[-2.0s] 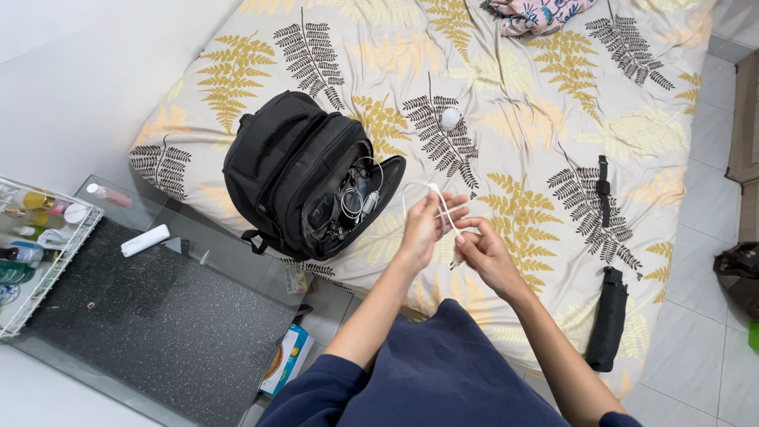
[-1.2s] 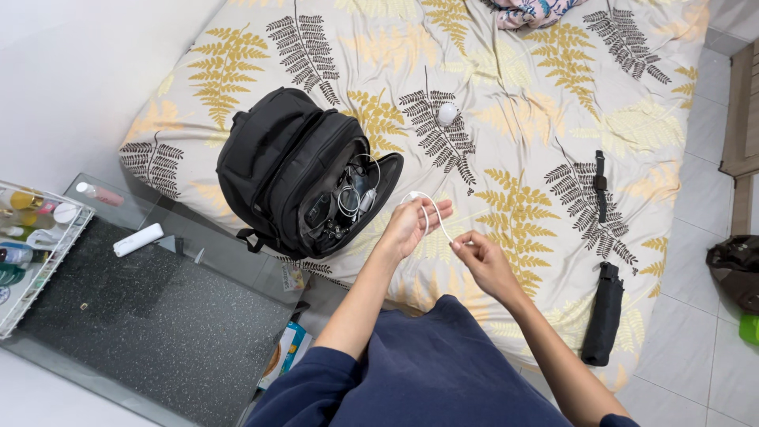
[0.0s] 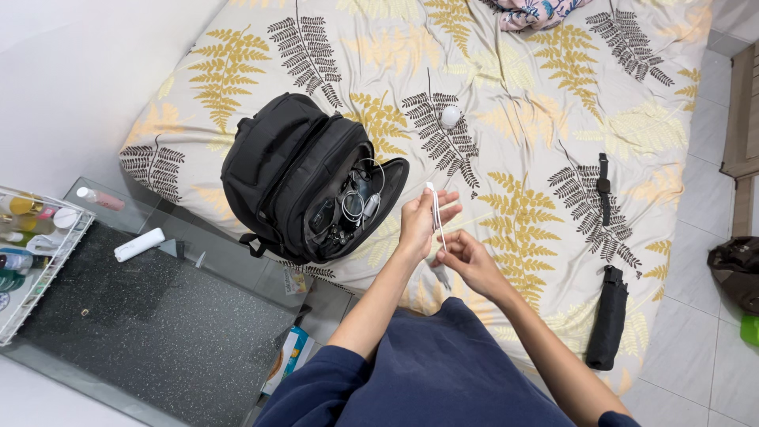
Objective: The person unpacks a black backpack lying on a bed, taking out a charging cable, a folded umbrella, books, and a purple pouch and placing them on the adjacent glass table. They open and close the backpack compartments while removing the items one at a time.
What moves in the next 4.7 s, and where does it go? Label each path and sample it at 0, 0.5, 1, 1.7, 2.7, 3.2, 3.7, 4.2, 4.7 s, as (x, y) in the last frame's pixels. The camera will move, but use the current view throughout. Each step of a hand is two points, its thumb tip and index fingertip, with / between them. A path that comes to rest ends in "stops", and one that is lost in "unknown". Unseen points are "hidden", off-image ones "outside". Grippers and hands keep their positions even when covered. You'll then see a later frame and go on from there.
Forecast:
black backpack: (305, 178) (305, 178) (305, 178) (305, 178) (305, 178) (312, 182) (316, 176) (334, 180) (334, 180)
white charger with cable: (438, 221) (443, 235) (431, 221) (409, 243) (353, 218) (361, 222) (380, 204) stops
left hand: (426, 189)/(444, 192) (442, 223)/(450, 240) (418, 198)/(435, 208) (396, 217)/(404, 233) (394, 262)/(369, 239) (377, 248)/(368, 239) (384, 239)/(371, 226) (524, 218)/(528, 211) (618, 226)/(618, 224)
right hand: (439, 254)/(437, 244) (451, 250)/(450, 243) (424, 241)/(427, 207) (416, 253)/(412, 219) (365, 217)/(343, 220) (358, 219)/(339, 216) (417, 175)/(406, 168) (552, 232)/(543, 222) (649, 234)/(639, 229)

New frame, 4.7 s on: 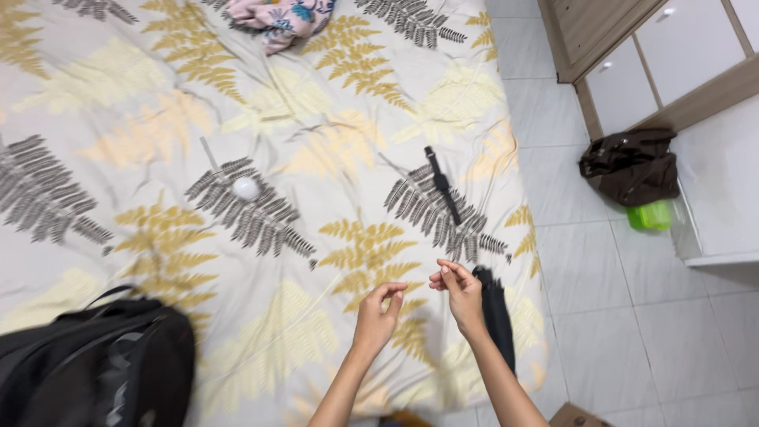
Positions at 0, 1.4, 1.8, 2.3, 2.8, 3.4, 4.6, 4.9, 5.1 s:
black backpack: (95, 368) (95, 368) (95, 368) (95, 368) (95, 368) (95, 368) (83, 404) (58, 423) (73, 409)
black wristwatch: (441, 181) (431, 252) (356, 272) (283, 340) (224, 384) (178, 327) hidden hidden hidden
left hand: (401, 293)/(404, 286) (402, 254)/(409, 261) (353, 280)/(354, 275) (271, 371)/(264, 356) outside outside/(157, 425) (178, 400)/(176, 393) (197, 418)/(183, 404) outside/(173, 423)
right hand: (445, 269)/(438, 263) (438, 257)/(433, 252) (398, 314)/(391, 310) (278, 386)/(260, 329) outside/(199, 422) (152, 370)/(150, 352) (187, 356)/(186, 354) (166, 371)/(147, 353) (178, 312)/(151, 327)

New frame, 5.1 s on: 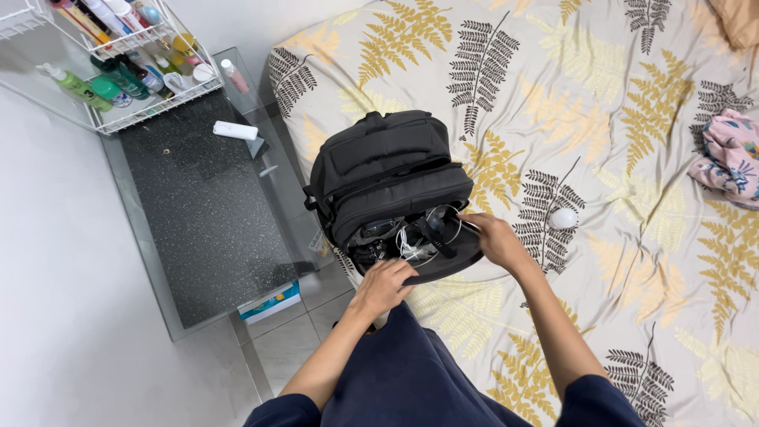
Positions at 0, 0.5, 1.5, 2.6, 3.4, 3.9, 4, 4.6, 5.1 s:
black backpack: (391, 192) (394, 180) (394, 182) (384, 173) (399, 174) (381, 180) (380, 180) (387, 179) (389, 174)
left hand: (413, 287)/(413, 275) (405, 249)/(401, 246) (415, 247)/(407, 237) (397, 218)/(389, 212) (429, 198)/(455, 181) (414, 199)/(456, 179) (413, 200)/(455, 179) (438, 199)/(447, 179) (443, 205)/(450, 184)
right hand: (483, 233)/(463, 217) (469, 230)/(475, 217) (438, 201)/(437, 218) (467, 213)/(475, 186) (472, 213)/(469, 202) (454, 212)/(451, 216) (455, 212)/(451, 217) (472, 201)/(472, 209) (470, 191)/(466, 199)

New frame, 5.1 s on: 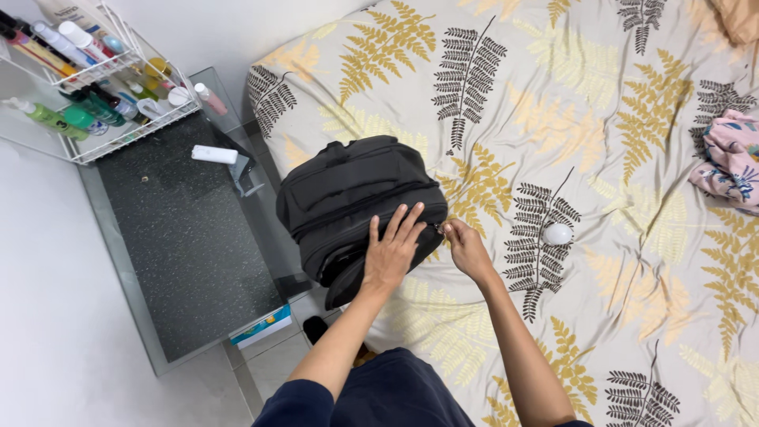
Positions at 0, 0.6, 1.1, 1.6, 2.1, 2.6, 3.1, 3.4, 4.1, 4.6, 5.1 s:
black backpack: (361, 213) (366, 213) (362, 221) (365, 218) (374, 211) (383, 219) (378, 222) (377, 226) (370, 226) stops
left hand: (416, 245)/(422, 224) (361, 298)/(344, 264) (340, 286)/(303, 249) (335, 302)/(304, 256) (312, 275)/(307, 264) (322, 266)/(320, 254) (317, 276)/(319, 263) (304, 290)/(300, 276) (290, 306)/(292, 297) (330, 354)/(336, 346) outside
right hand: (446, 227)/(443, 234) (442, 233)/(441, 234) (412, 254)/(413, 261) (355, 275)/(355, 281) (388, 272)/(378, 272) (382, 278)/(377, 278) (317, 302)/(319, 300) (307, 313)/(308, 315) (317, 311)/(319, 308) (360, 358)/(363, 347) outside

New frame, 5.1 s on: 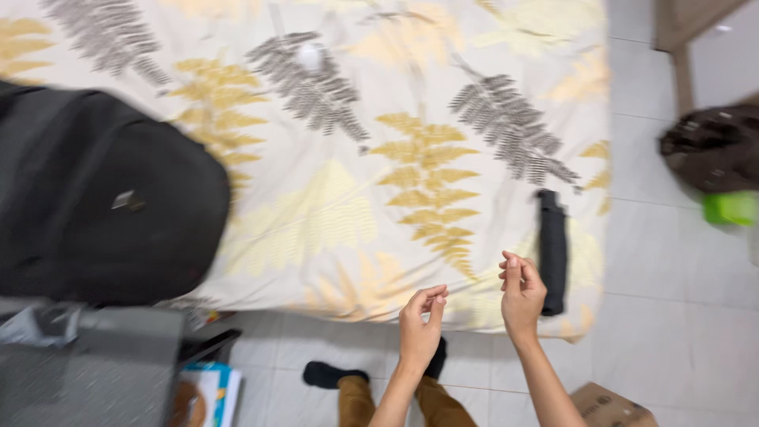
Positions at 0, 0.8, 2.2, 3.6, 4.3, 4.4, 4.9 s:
black backpack: (107, 196) (107, 196) (107, 196) (120, 214) (132, 208) stops
black folded umbrella: (551, 253) (551, 244) (97, 351) (29, 215) (147, 272) (156, 275) hidden
left hand: (440, 296)/(444, 287) (523, 283)/(524, 278) (99, 413)/(73, 361) (142, 287)/(31, 270) (144, 298)/(43, 273) (143, 300)/(44, 273) (130, 305)/(41, 281)
right hand: (512, 261)/(503, 255) (538, 271)/(565, 261) (49, 395)/(64, 292) (55, 198)/outside (143, 238)/(125, 248) (151, 247)/(135, 253) (177, 245)/(145, 258)

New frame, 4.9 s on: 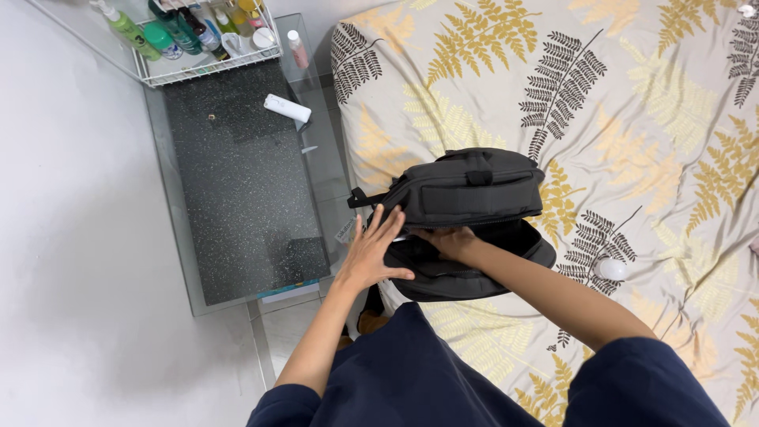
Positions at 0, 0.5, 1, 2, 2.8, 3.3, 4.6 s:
black backpack: (463, 222) (467, 223) (468, 217) (462, 218) (466, 216) (464, 223) (488, 231)
left hand: (411, 286)/(402, 213) (392, 251)/(389, 234) (393, 240)/(387, 232) (382, 243)/(382, 244) (389, 239)/(390, 250) (399, 241)/(399, 254) (435, 209)/(434, 182)
right hand: (437, 251)/(416, 228) (472, 243)/(477, 233) (469, 277)/(486, 255) (421, 265)/(433, 253) (423, 264)/(429, 256) (415, 264)/(426, 257) (442, 244)/(449, 244)

